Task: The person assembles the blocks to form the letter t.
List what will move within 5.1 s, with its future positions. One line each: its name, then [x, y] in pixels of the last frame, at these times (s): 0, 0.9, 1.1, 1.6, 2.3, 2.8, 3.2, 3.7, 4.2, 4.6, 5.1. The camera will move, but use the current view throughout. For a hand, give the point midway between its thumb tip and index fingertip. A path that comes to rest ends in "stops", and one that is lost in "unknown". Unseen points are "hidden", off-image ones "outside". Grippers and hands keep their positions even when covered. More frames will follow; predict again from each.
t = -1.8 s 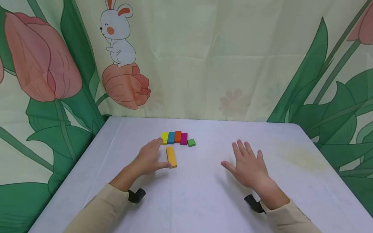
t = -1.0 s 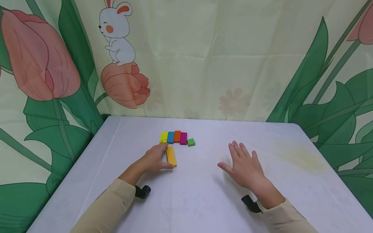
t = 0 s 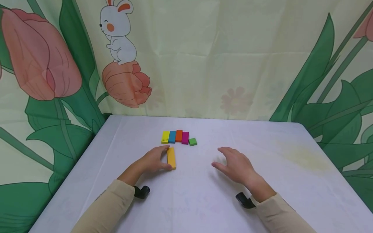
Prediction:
long amber block: [171, 158] [170, 163] [169, 164] [169, 165] hidden hidden [169, 165] stops
magenta block: [185, 138] [185, 138] [185, 138] [185, 138] [185, 138] [185, 138] [184, 139] [183, 142] [182, 147] [181, 148] [180, 151]

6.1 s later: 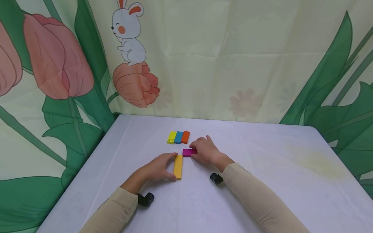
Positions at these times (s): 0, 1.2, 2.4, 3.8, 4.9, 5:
right hand: [192, 153] [192, 156] [188, 156] [181, 159] stops

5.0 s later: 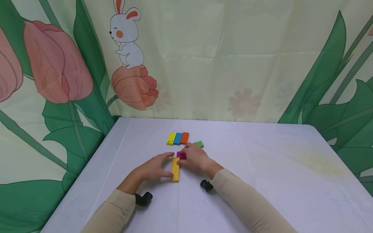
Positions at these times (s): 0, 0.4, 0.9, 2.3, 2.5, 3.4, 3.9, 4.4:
blue block: [178, 138] [178, 138] [178, 138] [178, 140] [178, 140] [176, 143] [174, 145] [173, 147]
left hand: [177, 165] [176, 148] [177, 140] [179, 140] [179, 140] [177, 143] [174, 145] [174, 149]

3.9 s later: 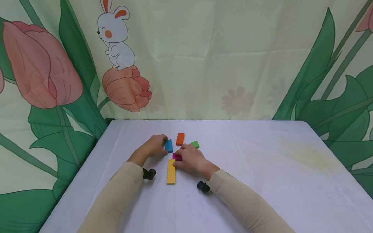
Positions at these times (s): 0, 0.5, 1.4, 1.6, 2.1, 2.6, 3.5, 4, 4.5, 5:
blue block: [169, 146] [168, 149] [168, 150] [167, 150] [166, 150] [165, 152] [166, 155] stops
left hand: [170, 147] [170, 150] [170, 150] [170, 150] [168, 150] [167, 152] [168, 156] stops

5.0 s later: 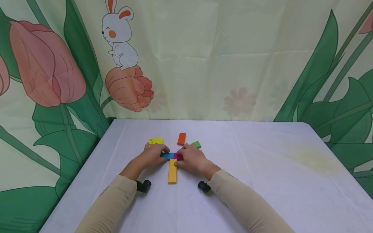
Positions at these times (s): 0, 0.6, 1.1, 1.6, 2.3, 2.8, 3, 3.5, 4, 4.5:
left hand: [170, 158] [171, 153] [164, 144] [157, 143] stops

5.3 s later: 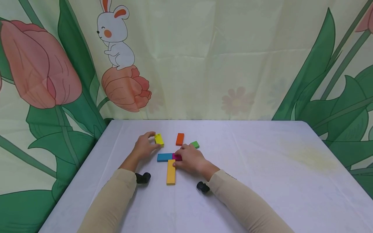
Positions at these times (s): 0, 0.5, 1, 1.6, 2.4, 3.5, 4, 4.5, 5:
short lemon-yellow block: [159, 140] [164, 141] [168, 143] [172, 145] stops
left hand: [159, 139] [164, 140] [169, 142] [173, 144] stops

